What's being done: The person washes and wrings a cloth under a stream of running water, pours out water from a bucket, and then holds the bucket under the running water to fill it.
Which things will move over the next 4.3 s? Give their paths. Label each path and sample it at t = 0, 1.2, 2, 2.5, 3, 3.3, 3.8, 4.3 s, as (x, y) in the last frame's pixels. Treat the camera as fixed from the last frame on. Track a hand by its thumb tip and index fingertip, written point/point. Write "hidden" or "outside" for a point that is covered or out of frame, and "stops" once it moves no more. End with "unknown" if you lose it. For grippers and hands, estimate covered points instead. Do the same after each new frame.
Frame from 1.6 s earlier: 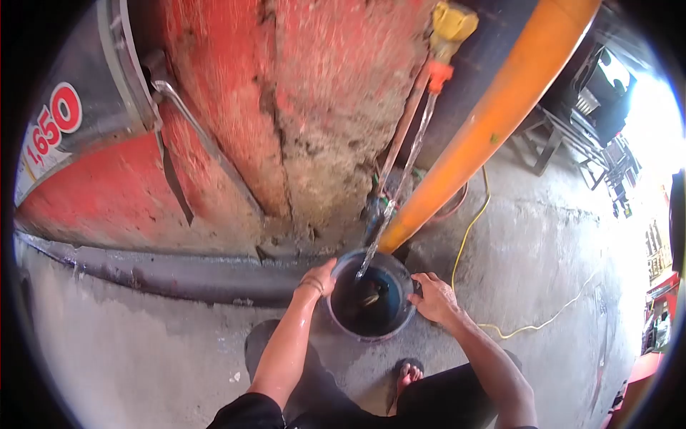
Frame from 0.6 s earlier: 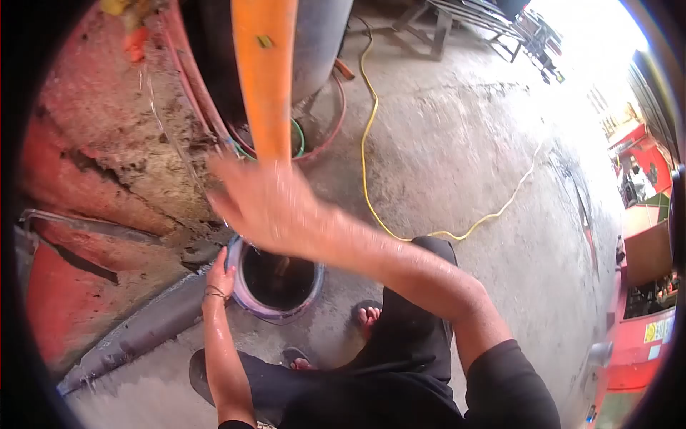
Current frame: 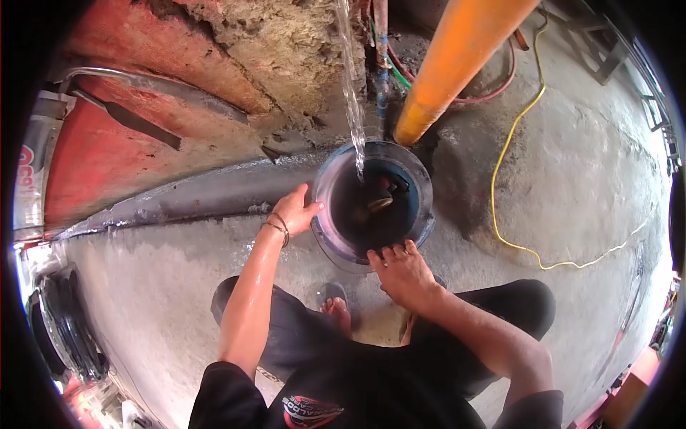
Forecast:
dark plastic bucket with wire handle: (373, 204) (364, 204) (360, 207) (366, 208) (355, 207) (360, 206) (360, 207) (365, 204)
right hand: (387, 278)/(376, 252) (374, 270)/(374, 257) (362, 280)/(348, 248) (360, 166)/(353, 157) (346, 251)/(359, 241) (365, 267)/(357, 256) (350, 275)/(357, 257) (357, 270)/(360, 256)

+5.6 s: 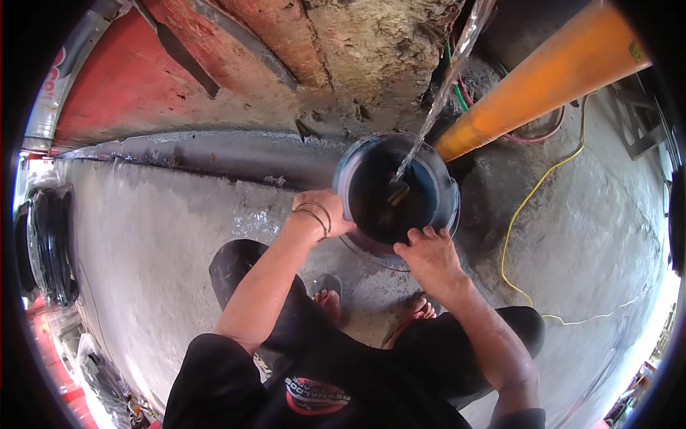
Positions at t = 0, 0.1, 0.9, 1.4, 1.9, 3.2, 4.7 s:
dark plastic bucket with wire handle: (396, 199) (397, 193) (390, 208) (381, 209) (381, 209) (383, 206) (389, 206)
left hand: (354, 225)/(327, 206) (357, 210)/(327, 188) (339, 180)/(328, 172) (341, 179)/(341, 172) (340, 181)/(342, 174) (336, 178)/(339, 174) (332, 177)/(333, 172)
right hand: (413, 257)/(405, 250) (418, 252)/(410, 247) (408, 273)/(405, 267) (413, 269)/(407, 267) (414, 269)/(406, 265) (413, 267)/(404, 261) (413, 288)/(402, 258)

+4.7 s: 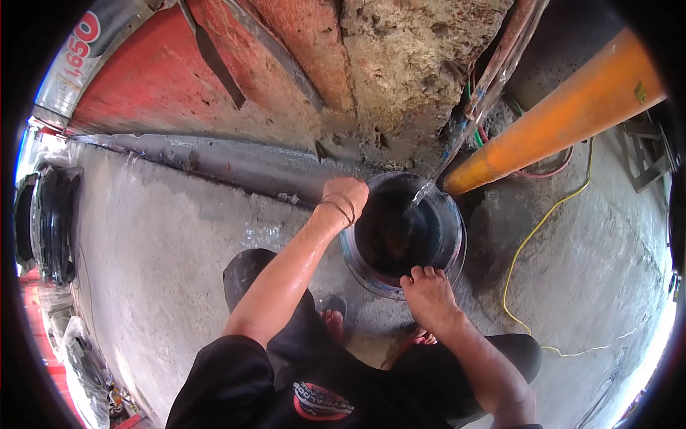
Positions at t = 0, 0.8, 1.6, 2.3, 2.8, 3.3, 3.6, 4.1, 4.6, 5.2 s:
right hand: (419, 313)/(411, 284) (407, 297)/(402, 281) (406, 302)/(404, 285) (453, 187)/(453, 175) (394, 302)/(399, 293) (407, 288)/(402, 282) (407, 288)/(404, 281) (407, 286)/(403, 281) (403, 298)/(403, 281) (402, 297)/(404, 279)

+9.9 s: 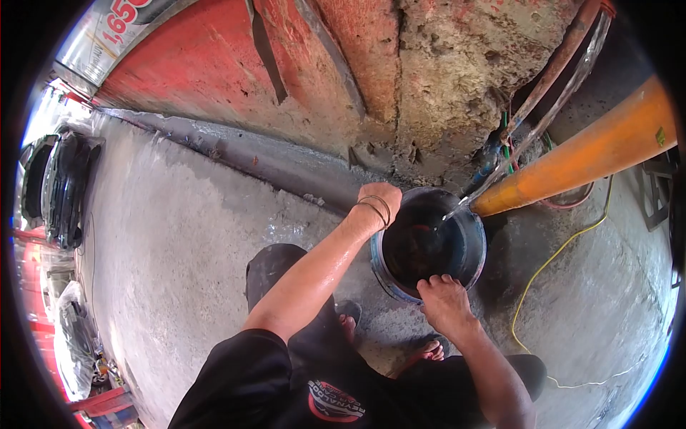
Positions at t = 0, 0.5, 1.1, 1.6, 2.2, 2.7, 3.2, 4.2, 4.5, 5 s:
right hand: (432, 302)/(427, 292) (431, 301)/(427, 292) (430, 303)/(426, 294) (430, 304)/(426, 295) (429, 305)/(425, 294) (431, 306)/(426, 296) (432, 304)/(435, 289) (443, 292)/(454, 285) (446, 304)/(464, 303) (444, 303)/(458, 296)

